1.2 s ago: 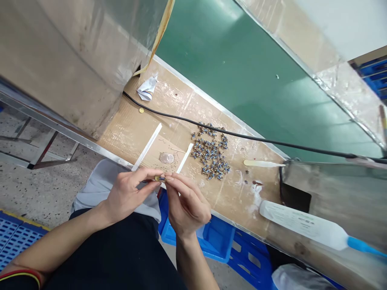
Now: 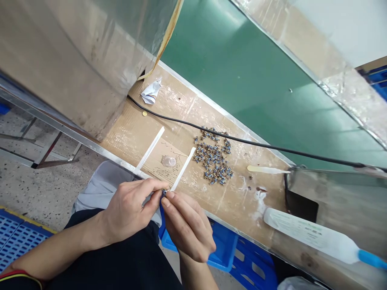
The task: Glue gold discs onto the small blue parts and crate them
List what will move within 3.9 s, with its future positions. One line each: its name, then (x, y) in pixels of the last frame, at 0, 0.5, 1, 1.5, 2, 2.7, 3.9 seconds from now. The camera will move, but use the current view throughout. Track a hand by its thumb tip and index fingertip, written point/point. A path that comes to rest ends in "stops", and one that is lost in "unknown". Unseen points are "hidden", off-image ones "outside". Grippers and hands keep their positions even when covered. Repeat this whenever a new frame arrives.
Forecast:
small gold disc: (164, 187) (167, 188) (173, 196) (181, 197) hidden hidden hidden
small blue part: (164, 193) (166, 194) (174, 201) (181, 200) (194, 217) hidden hidden
left hand: (160, 190)/(170, 188) (161, 188)/(170, 186) (168, 192)/(179, 194) (186, 199)/(181, 194) (193, 224)/(190, 208) (179, 216)/(177, 203) (165, 204)/(165, 197)
right hand: (163, 204)/(162, 206) (174, 192)/(175, 189) (178, 194)/(177, 195) (183, 202)/(190, 201) (200, 222)/(203, 219) (176, 205)/(177, 207) (220, 183)/(216, 180)

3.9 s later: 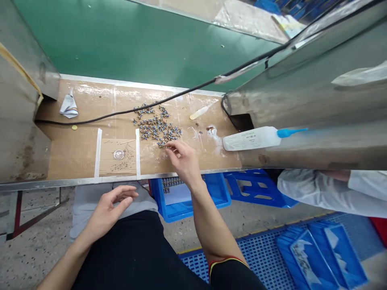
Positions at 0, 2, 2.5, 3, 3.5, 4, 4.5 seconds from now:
small blue part: (165, 146) (140, 147) (135, 150) (129, 153) (123, 157) (120, 159) (118, 160)
right hand: (167, 150)/(164, 149) (148, 149)/(141, 150) (144, 149)/(142, 152) (140, 157)/(139, 156) (129, 157)/(123, 158) (125, 159)/(120, 159) (124, 158)/(117, 159)

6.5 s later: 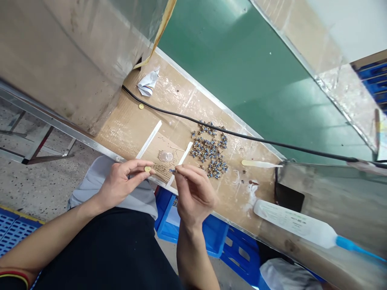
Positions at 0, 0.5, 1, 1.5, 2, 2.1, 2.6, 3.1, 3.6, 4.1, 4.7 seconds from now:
small gold disc: (148, 169) (152, 174) (152, 175) (151, 176) (157, 182) (157, 182) (157, 184) (157, 186) hidden hidden hidden
small blue part: (173, 171) (164, 177) (175, 178) (174, 179) (163, 184) (163, 185) (163, 185) (161, 186) (160, 185) (161, 189) hidden
left hand: (151, 173)/(154, 164) (154, 174)/(158, 169) (152, 179)/(153, 179) (157, 181)/(160, 176) (160, 187)/(167, 175) (160, 188)/(167, 175) (159, 189)/(168, 176) (159, 189)/(166, 178) (157, 187)/(166, 179) (157, 189)/(167, 185) (158, 189)/(169, 183)
right hand: (177, 172)/(178, 169) (169, 179)/(170, 177) (179, 178)/(180, 177) (179, 179)/(179, 178) (169, 185)/(168, 185) (169, 185)/(167, 186) (168, 187)/(168, 187) (164, 193)/(166, 192) (163, 192)/(165, 192) (161, 198)/(164, 198) (163, 197)/(165, 197)

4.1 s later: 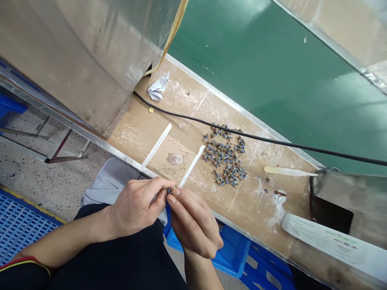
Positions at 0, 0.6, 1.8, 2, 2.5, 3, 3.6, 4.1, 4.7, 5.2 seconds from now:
small blue part: (169, 191) hidden (179, 195) (177, 197) (177, 199) (179, 200) (178, 200) (177, 203) (178, 200) (180, 204)
left hand: (165, 190)/(176, 187) (167, 190)/(178, 185) (172, 196)/(178, 196) (169, 195)/(174, 199) (170, 196)/(175, 202) (172, 199)/(178, 202) (173, 198)/(180, 201) (170, 199)/(174, 205) (170, 194)/(175, 199) (171, 197)/(174, 204)
right hand: (170, 200)/(172, 199) (172, 199)/(174, 198) (180, 203)/(185, 206) (176, 204)/(182, 208) (176, 206)/(181, 209) (180, 207)/(184, 209) (181, 206)/(184, 208) (174, 209)/(177, 216) (185, 203)/(190, 201) (182, 197)/(182, 199)

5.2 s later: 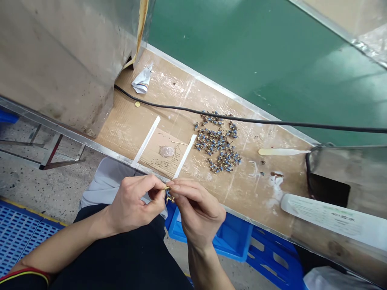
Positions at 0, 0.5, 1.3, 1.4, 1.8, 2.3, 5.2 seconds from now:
small gold disc: (167, 188) (166, 185) (171, 186) (172, 186) (175, 183) (217, 215) hidden
small blue part: (169, 196) (168, 190) (167, 181) (168, 181) (171, 180) (216, 216) hidden
left hand: (161, 190)/(164, 196) (162, 187)/(165, 192) (172, 186)/(168, 192) (173, 186)/(168, 192) (176, 184)/(169, 189) (194, 218)/(190, 214) outside
right hand: (172, 189)/(170, 190) (172, 185)/(169, 186) (177, 180)/(171, 177) (177, 180)/(172, 178) (178, 182)/(177, 178) (218, 217)/(218, 212) unknown

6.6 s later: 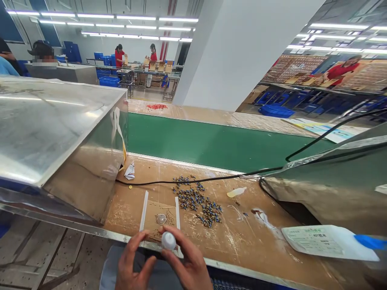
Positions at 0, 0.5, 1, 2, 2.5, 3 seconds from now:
small white glue bottle: (169, 241) (179, 223) (178, 220) (178, 220) (179, 220) (170, 246)
left hand: (147, 254)/(142, 235) (128, 239)/(128, 225) (129, 239)/(131, 228) (129, 238)/(131, 227) (128, 239)/(131, 228) (132, 251)/(131, 236)
right hand: (164, 249)/(163, 229) (183, 225)/(174, 212) (189, 222)/(174, 211) (190, 223)/(174, 210) (190, 224)/(174, 210) (163, 249)/(163, 236)

